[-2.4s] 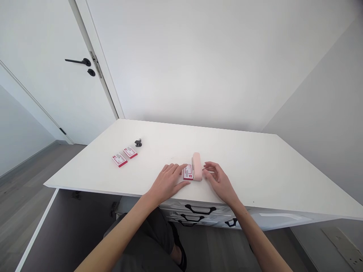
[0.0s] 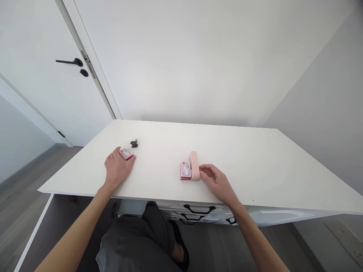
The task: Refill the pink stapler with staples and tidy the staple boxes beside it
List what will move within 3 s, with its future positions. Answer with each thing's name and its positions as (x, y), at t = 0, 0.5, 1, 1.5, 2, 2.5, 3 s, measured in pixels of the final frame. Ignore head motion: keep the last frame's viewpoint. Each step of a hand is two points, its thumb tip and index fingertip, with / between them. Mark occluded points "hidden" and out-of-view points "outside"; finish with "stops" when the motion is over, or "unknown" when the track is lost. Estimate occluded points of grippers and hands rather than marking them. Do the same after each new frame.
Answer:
red and white staple box: (126, 154) (172, 163) (186, 167) stops
black binder clips: (134, 144) (134, 144) (134, 144) (134, 144) (142, 143) (175, 152) (189, 156)
left hand: (134, 156)/(121, 147) (174, 171)/(170, 153) (189, 178)/(184, 153) (143, 151)/(138, 139) (141, 153)/(140, 139) (164, 160)/(173, 143) (175, 165)/(186, 148)

